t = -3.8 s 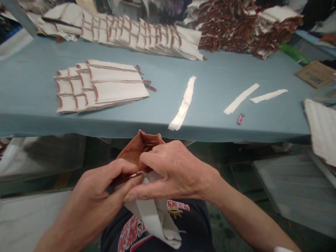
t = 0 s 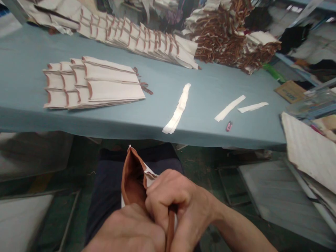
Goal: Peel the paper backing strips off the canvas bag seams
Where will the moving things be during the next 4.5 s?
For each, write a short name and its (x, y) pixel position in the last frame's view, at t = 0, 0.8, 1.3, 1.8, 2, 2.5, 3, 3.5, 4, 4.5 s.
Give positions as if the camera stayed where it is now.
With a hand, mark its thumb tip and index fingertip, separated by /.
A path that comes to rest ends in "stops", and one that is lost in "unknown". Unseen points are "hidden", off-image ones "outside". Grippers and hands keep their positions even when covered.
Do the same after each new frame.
cream canvas bag with brown lining: (141, 196) (116, 207) (129, 209) (139, 213) (139, 217) (139, 214) (140, 213) (137, 210) (135, 213) (132, 214)
right hand: outside/(172, 228) (141, 181)/(150, 174) (109, 215)/(142, 181) (140, 181)/(147, 177) (138, 182)/(148, 177) (131, 187)/(156, 173) (139, 180)/(147, 177) (140, 172)/(143, 174) (133, 183)/(141, 175) (131, 182)/(139, 175)

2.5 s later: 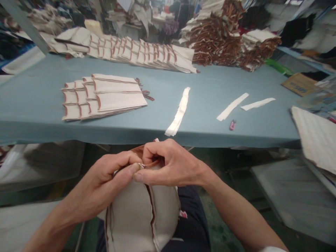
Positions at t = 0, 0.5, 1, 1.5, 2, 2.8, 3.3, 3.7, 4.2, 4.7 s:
cream canvas bag with brown lining: (142, 204) (143, 205) (141, 202) (139, 206) (137, 208) (139, 209) (139, 208) (139, 208) (138, 209) (136, 209)
left hand: (137, 165)/(135, 182) (138, 166)/(136, 178) (137, 171)/(139, 181) (138, 171)/(133, 179) (135, 171)/(129, 182) (134, 171)/(132, 185) (136, 174)/(135, 182) (137, 179)/(131, 184) (133, 177)/(132, 183) (132, 175)/(128, 184)
right hand: (135, 181)/(156, 169) (142, 175)/(148, 173) (143, 169)/(146, 171) (137, 178)/(144, 172) (135, 178)/(143, 172) (139, 174)/(146, 175) (138, 173)/(144, 174) (142, 181)/(147, 177) (144, 177)/(148, 179) (140, 182)/(142, 181)

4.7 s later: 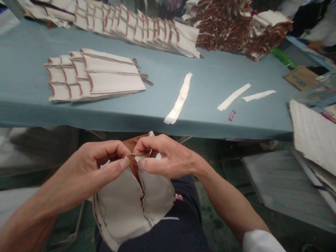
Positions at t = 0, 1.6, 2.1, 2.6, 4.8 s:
cream canvas bag with brown lining: (133, 193) (134, 191) (133, 189) (130, 180) (140, 180)
left hand: (129, 160)/(125, 169) (122, 154)/(130, 166) unknown
right hand: (138, 166)/(140, 165) (140, 162)/(142, 166) (135, 162)/(141, 162) (133, 156)/(144, 153) (144, 166)/(145, 172)

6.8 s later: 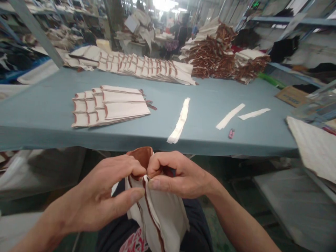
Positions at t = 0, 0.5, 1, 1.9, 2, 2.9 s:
cream canvas bag with brown lining: (155, 202) (153, 204) (156, 199) (149, 205) (148, 208) (152, 199)
left hand: (139, 185)/(143, 184) (145, 176)/(141, 187) (146, 173)/(146, 188) (139, 178)/(135, 191) (138, 180)/(130, 194) (137, 153)/(138, 177)
right hand: (141, 201)/(159, 184) (140, 189)/(156, 177) (148, 176)/(157, 177) (147, 186)/(150, 182) (137, 192)/(148, 181) (138, 183)/(151, 167)

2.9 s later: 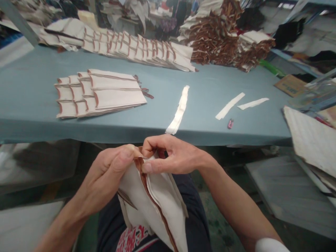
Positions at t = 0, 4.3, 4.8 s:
cream canvas bag with brown lining: (152, 197) (152, 186) (159, 187)
left hand: (134, 147)/(136, 173) (120, 171)/(107, 194) (148, 173)/(149, 185)
right hand: (136, 181)/(150, 163) (166, 166)/(170, 164) (158, 172)/(161, 172)

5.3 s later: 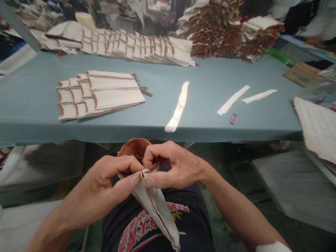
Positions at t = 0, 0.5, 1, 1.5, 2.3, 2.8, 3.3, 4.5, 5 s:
cream canvas bag with brown lining: (151, 190) (151, 194) (149, 194) (148, 190) (138, 177) (147, 168) (148, 160) (167, 141) (164, 145)
left hand: (141, 173)/(140, 190) (145, 181)/(137, 191) unknown
right hand: (137, 194)/(154, 174) (134, 194)/(153, 177) (140, 180)/(148, 178) (138, 179)/(148, 171) (146, 189)/(142, 181) (150, 174)/(159, 179) (156, 166)/(164, 169) (174, 120)/(172, 127) (176, 116)/(175, 123)

